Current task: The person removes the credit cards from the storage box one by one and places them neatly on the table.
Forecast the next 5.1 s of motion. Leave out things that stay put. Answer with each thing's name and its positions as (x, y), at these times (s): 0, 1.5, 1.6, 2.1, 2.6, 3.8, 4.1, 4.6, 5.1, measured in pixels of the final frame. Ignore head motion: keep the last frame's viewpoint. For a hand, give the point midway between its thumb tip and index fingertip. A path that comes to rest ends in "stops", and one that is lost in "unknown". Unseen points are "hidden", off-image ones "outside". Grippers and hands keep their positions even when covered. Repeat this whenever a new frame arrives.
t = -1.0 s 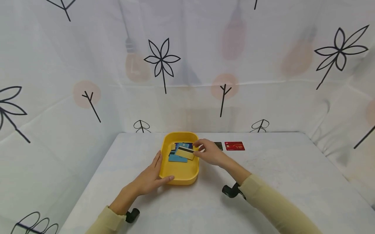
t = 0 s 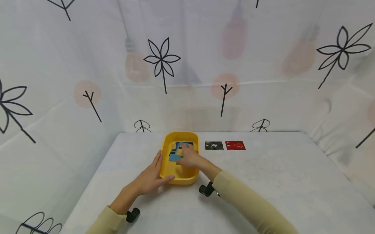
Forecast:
gold card with black stripe: (181, 152) (174, 153) (175, 153) (174, 153) (174, 153) (182, 159) (185, 159) (190, 158) (201, 156)
right hand: (183, 154) (186, 153) (185, 152) (184, 149) (184, 148) (193, 155) (196, 155) (202, 154) (212, 152)

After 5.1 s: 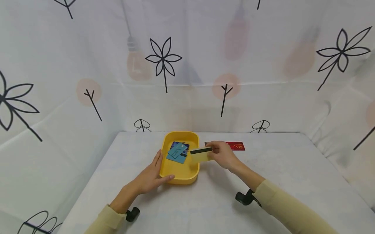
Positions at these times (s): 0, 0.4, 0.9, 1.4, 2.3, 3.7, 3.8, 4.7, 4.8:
gold card with black stripe: (201, 155) (211, 153) (228, 148) (242, 146) (254, 146) stops
right hand: (212, 151) (222, 149) (238, 144) (253, 142) (267, 141) (266, 145) stops

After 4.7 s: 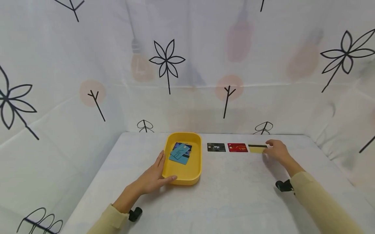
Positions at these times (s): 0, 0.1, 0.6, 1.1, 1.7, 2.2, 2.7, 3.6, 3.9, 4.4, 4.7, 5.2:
right hand: (272, 148) (272, 147) (259, 146) (242, 145) (229, 148) (216, 150) (202, 152) (182, 151) (184, 149) (186, 151) stops

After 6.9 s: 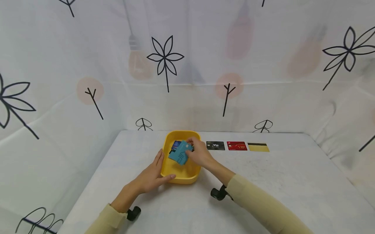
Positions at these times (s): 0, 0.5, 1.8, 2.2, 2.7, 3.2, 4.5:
teal patterned card with chip: (183, 153) (188, 157) (209, 153) (217, 149) (217, 155) stops
right hand: (191, 147) (196, 151) (219, 150) (228, 146) (228, 152) stops

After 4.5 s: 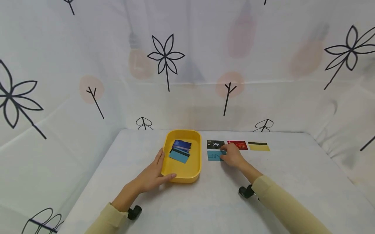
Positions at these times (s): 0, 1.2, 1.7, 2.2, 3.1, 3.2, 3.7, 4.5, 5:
right hand: (226, 154) (218, 149) (210, 149) (202, 151) (184, 155) (183, 155) (184, 155) (187, 155) (185, 151)

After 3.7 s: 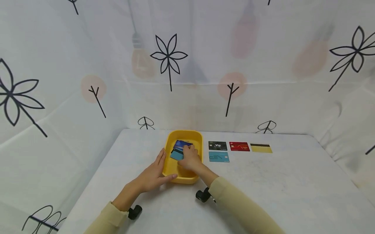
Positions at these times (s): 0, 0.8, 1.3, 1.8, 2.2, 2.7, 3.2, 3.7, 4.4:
light blue card with black stripe: (177, 155) (177, 154) (177, 153) (177, 151) (178, 149) (182, 152) (189, 152) (197, 151) (207, 151)
right hand: (186, 155) (189, 155) (187, 151) (187, 149) (187, 147) (190, 148) (197, 148) (206, 147) (215, 148)

